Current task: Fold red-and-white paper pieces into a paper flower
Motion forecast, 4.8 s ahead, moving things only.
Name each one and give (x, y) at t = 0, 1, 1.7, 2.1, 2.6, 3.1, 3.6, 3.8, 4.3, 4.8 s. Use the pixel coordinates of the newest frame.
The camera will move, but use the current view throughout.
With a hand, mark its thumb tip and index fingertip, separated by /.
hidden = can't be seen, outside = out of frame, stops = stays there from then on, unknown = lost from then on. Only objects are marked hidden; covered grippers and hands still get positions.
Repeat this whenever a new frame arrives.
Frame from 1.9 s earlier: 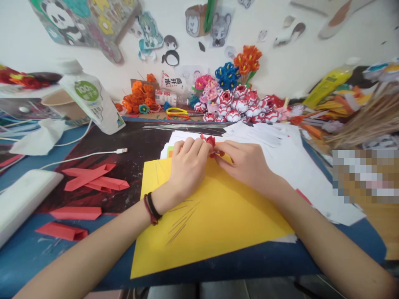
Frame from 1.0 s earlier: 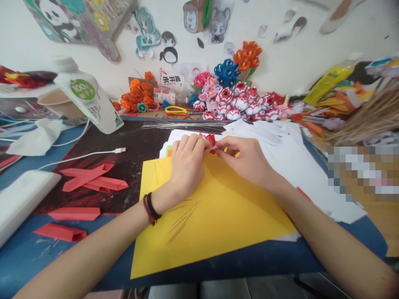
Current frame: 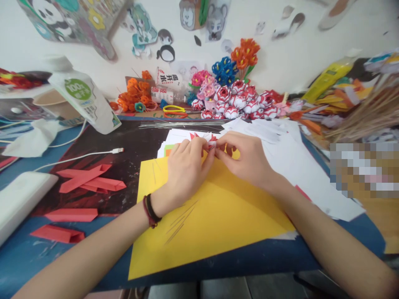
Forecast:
left hand: (211, 149)/(206, 149) (210, 153)/(207, 161) (212, 155)/(211, 161) (212, 154)/(208, 163) (212, 155)/(210, 161) (211, 154)/(208, 159) (199, 142)/(200, 147) (202, 142)/(201, 149) (210, 150)/(208, 148) (208, 148)/(205, 147)
right hand: (220, 151)/(216, 152) (220, 144)/(216, 149) (227, 137)/(222, 144) (213, 150)/(218, 147) (216, 146)/(222, 147) (219, 142)/(220, 143) (211, 158)/(217, 145) (211, 155)/(211, 149) (212, 150)/(210, 147) (213, 150)/(210, 147)

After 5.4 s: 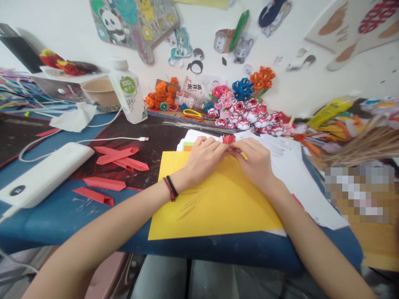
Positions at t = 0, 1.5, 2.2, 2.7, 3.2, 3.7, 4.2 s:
left hand: (228, 151)/(225, 151) (227, 154)/(226, 154) (225, 153)/(225, 155) (224, 150)/(223, 154) (226, 155)/(223, 158) (227, 153)/(227, 150) (222, 153)/(218, 156)
right hand: (232, 150)/(228, 149) (236, 150)/(236, 154) (236, 152)/(234, 158) (235, 151)/(233, 157) (237, 154)/(231, 161) (234, 147)/(234, 149) (229, 151)/(230, 154)

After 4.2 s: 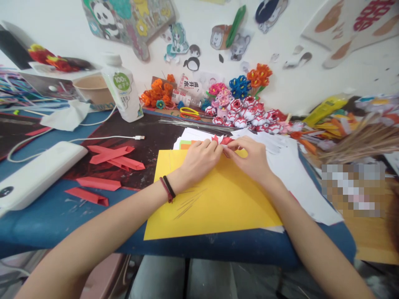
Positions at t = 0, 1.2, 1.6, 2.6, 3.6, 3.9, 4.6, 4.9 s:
left hand: (219, 152)/(215, 154) (223, 156)/(219, 159) (222, 159)/(219, 162) (223, 159)/(217, 162) (221, 151)/(214, 154) (221, 147)/(219, 147) (223, 148)/(222, 147) (228, 151)/(225, 149)
right hand: (226, 149)/(227, 152) (233, 143)/(232, 146) (224, 150)/(226, 139) (227, 152)/(223, 142) (226, 150)/(227, 157) (228, 148)/(228, 153) (225, 152)/(221, 150) (229, 151)/(228, 153)

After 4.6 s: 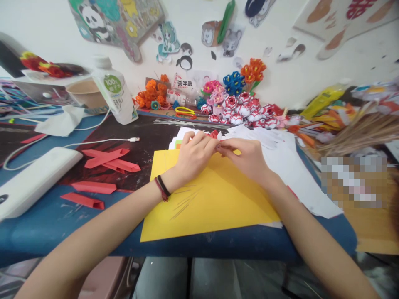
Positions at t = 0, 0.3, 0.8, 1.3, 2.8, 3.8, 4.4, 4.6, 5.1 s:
red-and-white folded paper flower: (216, 137) (219, 139) (219, 138) (218, 138) (217, 140) (228, 150) (226, 148) (227, 148) (225, 144)
left hand: (217, 146)/(216, 145) (222, 148)/(219, 146) (218, 144)/(219, 145) (218, 146)/(220, 146) (217, 150)/(212, 156) (225, 161)/(219, 167) (224, 158)/(223, 160) (227, 160)/(226, 162) (219, 151)/(215, 157)
right hand: (220, 149)/(216, 148) (223, 148)/(222, 151) (224, 146)/(222, 148) (227, 147)/(222, 148) (222, 147)/(222, 151) (235, 138)/(240, 144) (225, 149)/(231, 151) (228, 146)/(231, 151) (232, 138)/(231, 139)

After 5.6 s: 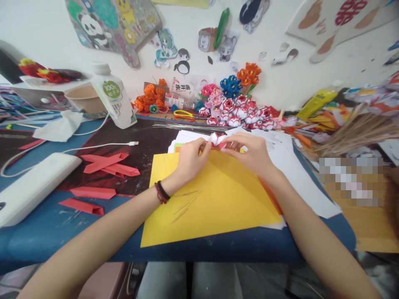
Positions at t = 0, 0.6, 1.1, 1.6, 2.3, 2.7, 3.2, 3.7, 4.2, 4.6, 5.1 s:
left hand: (211, 143)/(205, 155) (215, 148)/(216, 145) (216, 147)/(215, 145) (218, 149)/(216, 148) (217, 151)/(219, 149) (216, 149)/(219, 148) (216, 149)/(216, 151) (217, 149)/(217, 151) (215, 151)/(217, 153) stops
right hand: (223, 150)/(221, 144) (221, 150)/(216, 149) (221, 150)/(217, 148) (223, 149)/(217, 149) (223, 151)/(220, 151) (224, 150)/(221, 151) (222, 152)/(220, 153) (222, 152)/(220, 153) (226, 156)/(222, 155) (224, 150)/(220, 149) (226, 153)/(220, 158)

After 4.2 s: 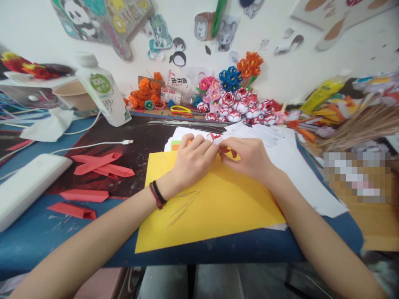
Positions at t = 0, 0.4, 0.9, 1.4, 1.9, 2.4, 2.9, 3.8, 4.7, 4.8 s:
left hand: (213, 149)/(216, 151) (213, 148)/(213, 152) (213, 149)/(215, 152) (213, 151)/(217, 154) (217, 150)/(217, 151) (215, 144)/(212, 141) (215, 149)/(210, 155) (219, 151)/(213, 160) (222, 156)/(216, 162) (223, 157)/(215, 164)
right hand: (225, 154)/(222, 153) (223, 148)/(219, 147) (225, 151)/(219, 156) (225, 152)/(217, 156) (226, 149)/(220, 152) (222, 146)/(219, 145) (220, 146)/(220, 148) (225, 141)/(225, 145) (223, 150)/(225, 148) (224, 149)/(226, 149)

